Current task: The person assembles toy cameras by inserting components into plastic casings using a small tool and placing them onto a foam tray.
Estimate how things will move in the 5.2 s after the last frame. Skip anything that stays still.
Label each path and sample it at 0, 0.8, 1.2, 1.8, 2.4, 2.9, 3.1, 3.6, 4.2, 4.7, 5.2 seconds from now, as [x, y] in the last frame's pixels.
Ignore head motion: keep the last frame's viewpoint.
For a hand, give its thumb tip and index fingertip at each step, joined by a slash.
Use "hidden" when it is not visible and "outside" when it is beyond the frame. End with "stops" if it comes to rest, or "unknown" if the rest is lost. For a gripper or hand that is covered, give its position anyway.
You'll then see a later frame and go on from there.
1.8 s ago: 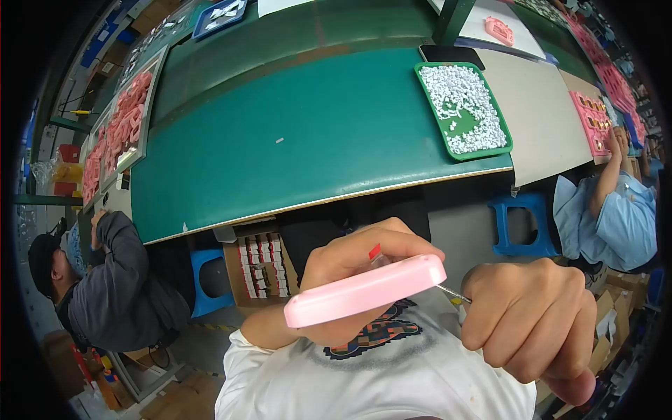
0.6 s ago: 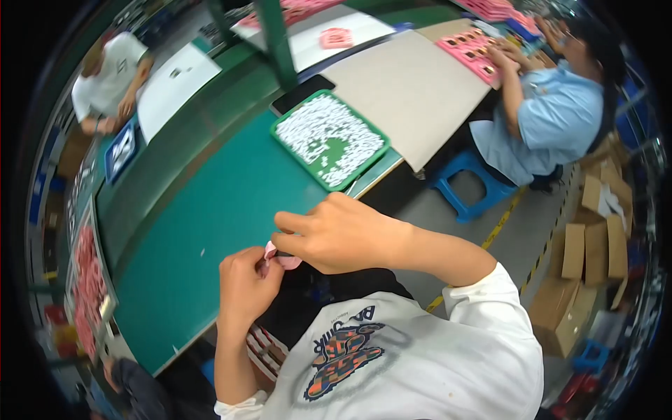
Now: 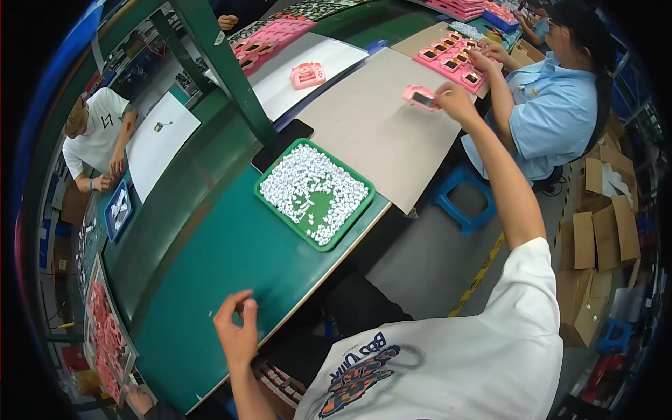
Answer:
pink toy camera casing: [421, 98] [449, 86] [437, 92] stops
small screwdriver: hidden hidden hidden hidden hidden hidden hidden [290, 181] [342, 188] [314, 212] hidden
pink foam tray: hidden hidden hidden hidden hidden hidden hidden [237, 315] [228, 285] stops
left hand: [253, 303]/[253, 295] [252, 316]/[257, 310] [258, 319]/[261, 312] [196, 368]/[193, 361] unknown
right hand: [436, 100]/[435, 100] [462, 86]/[464, 83] [447, 103]/[443, 97] [358, 91]/[358, 90] unknown

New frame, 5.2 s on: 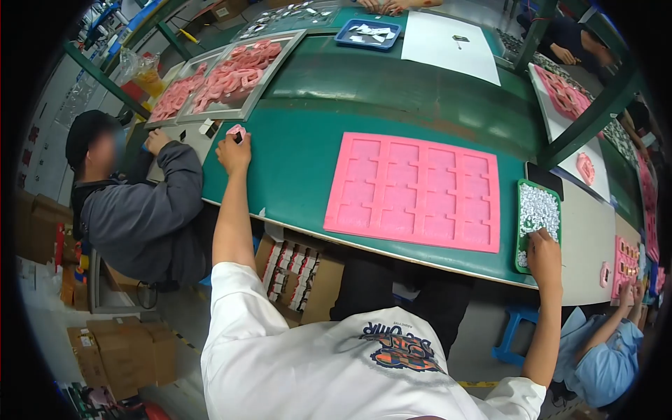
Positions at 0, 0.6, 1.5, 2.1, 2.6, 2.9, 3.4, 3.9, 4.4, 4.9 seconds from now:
small screwdriver: hidden hidden [510, 296] [516, 322] [521, 346] [519, 352] [526, 355] [538, 294] [540, 257] [540, 233]
pink toy camera casing: [237, 135] [351, 158] [477, 253] [468, 313] [471, 337] [478, 337] [479, 334] [432, 266] [363, 147] [370, 145]
left hand: [248, 138]/[234, 138] [341, 176]/[344, 169] [449, 263]/[463, 260] [485, 321]/[505, 288] [490, 343]/[513, 327] [494, 339]/[517, 324] [498, 339]/[521, 326] [423, 266]/[436, 252] [350, 137]/[349, 138] [346, 133]/[345, 127]
right hand: [536, 244]/[533, 241] [529, 237]/[529, 231] [494, 270]/[495, 263] [496, 325]/[500, 323] [581, 392]/[558, 386] [572, 407]/[553, 396] [577, 403]/[559, 392] [561, 340]/[550, 344] [531, 242]/[533, 233] [533, 234]/[532, 229]

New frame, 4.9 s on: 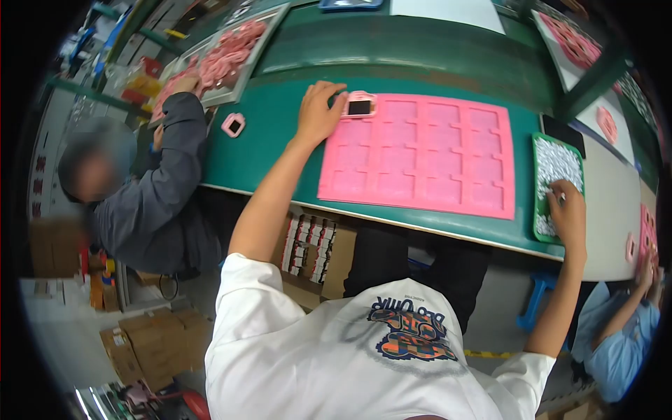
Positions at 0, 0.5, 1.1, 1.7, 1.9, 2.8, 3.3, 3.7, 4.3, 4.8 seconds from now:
small screwdriver: [561, 196] [564, 190] [568, 183] [564, 185] [562, 184] [518, 225] [514, 259] [525, 282] [545, 335] [545, 340]
pink toy camera casing: [233, 125] [236, 118] [351, 102] [463, 171] [464, 172] [479, 193] [496, 212] [486, 234] [488, 308] [492, 310]
left hand: [334, 98]/[333, 92] [245, 116]/[237, 119] [349, 127]/[346, 120] [450, 195]/[450, 190] [451, 193]/[452, 188] [456, 206]/[457, 205] [463, 227]/[467, 226] [490, 269]/[494, 214] [505, 309]/[528, 291] [509, 318]/[533, 299]
right hand: [553, 197]/[552, 191] [560, 194]/[562, 182] [566, 187]/[563, 182] [562, 187]/[560, 184] [561, 187]/[559, 185] [492, 205]/[494, 202] [509, 230]/[509, 225] [510, 255]/[510, 253] outside/[560, 395] outside/[556, 398]

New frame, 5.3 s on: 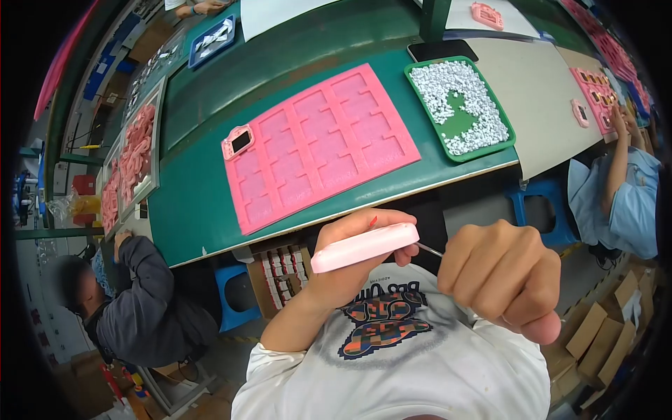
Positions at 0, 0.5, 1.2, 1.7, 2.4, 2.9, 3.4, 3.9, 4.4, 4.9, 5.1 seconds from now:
small screwdriver: [439, 254] [432, 263] [435, 274] [434, 273] [435, 271] [509, 257] [486, 223] [466, 212] [466, 213] [461, 213] [453, 207]
pink toy camera casing: [364, 247] [365, 252] [363, 250] [366, 245] [367, 249] [307, 185] [276, 149] [274, 136] [270, 124] stops
left hand: [396, 240]/[411, 219] [401, 250]/[419, 225] [397, 255]/[423, 233] [396, 255]/[423, 231] [398, 256]/[424, 233] [303, 199]/[311, 182] [260, 134]/[263, 132] [261, 122]/[262, 121] [262, 110]/[267, 109] [266, 112]/[271, 109] [274, 109]/[279, 102]
right hand: [551, 349]/[515, 310] [503, 383]/[498, 326] [471, 411]/[499, 345] [484, 394]/[498, 341] [486, 400]/[495, 340] [496, 282]/[514, 275] [460, 228]/[474, 219] [439, 221]/[448, 212] [437, 221]/[443, 216] [433, 221]/[440, 215] [417, 211]/[424, 203]

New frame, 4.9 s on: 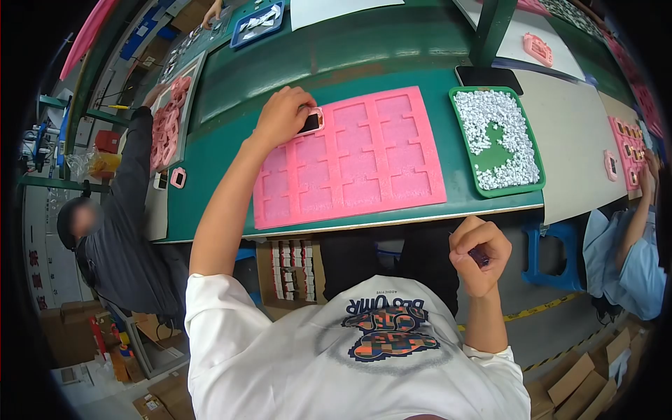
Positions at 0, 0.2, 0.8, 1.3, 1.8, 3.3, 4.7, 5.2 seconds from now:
small screwdriver: [479, 255] [473, 250] [448, 295] [453, 278] [479, 263] [516, 226] hidden [495, 151]
pink toy camera casing: [178, 177] [178, 177] [178, 177] [178, 177] [178, 177] [178, 177] [197, 159] [330, 184]
left hand: [303, 110]/[309, 107] [312, 110]/[319, 104] [371, 294]/[390, 295] [393, 269]/[412, 272] [430, 260]/[443, 256] [357, 259]/[365, 263] [207, 175]/[203, 175] [334, 211]/[332, 205]
right hand: [451, 257]/[459, 254] [438, 245]/[447, 240] [395, 288]/[415, 280] [411, 270]/[427, 260] [441, 252]/[462, 234] [485, 218]/[483, 217] [483, 143]/[485, 141] [487, 155]/[484, 146]

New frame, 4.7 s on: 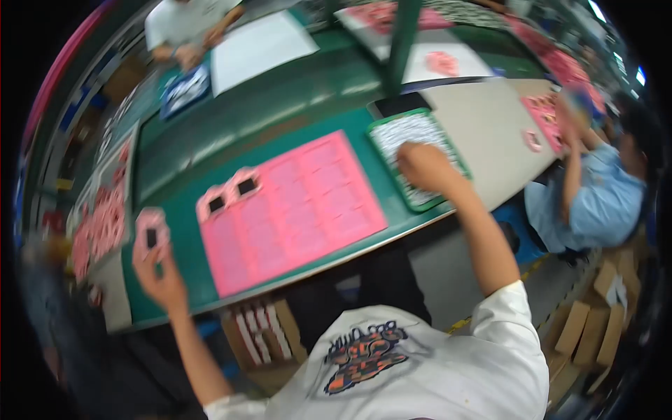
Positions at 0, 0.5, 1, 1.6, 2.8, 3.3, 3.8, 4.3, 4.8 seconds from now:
small screwdriver: hidden [419, 168] [421, 166] [381, 241] hidden [399, 309] [393, 313] [407, 309] hidden
pink toy camera casing: [152, 235] [285, 235] [305, 233] [319, 238] [298, 262] [319, 313] [337, 322] [347, 320] [340, 288]
left hand: [165, 250]/[161, 250] [293, 259]/[291, 254] [311, 255]/[311, 248] [306, 257]/[309, 254] [325, 304]/[297, 251] [351, 313]/[355, 290] [366, 323]/[375, 301] [374, 319]/[384, 297] [338, 294]/[347, 274]
right hand: [407, 165]/[408, 162] [412, 174]/[408, 167] [409, 173]/[405, 169] [344, 235]/[343, 235] [342, 261]/[335, 261] [459, 357]/[454, 348] [497, 332]/[471, 328] [508, 325]/[482, 320] [473, 307]/[471, 299]

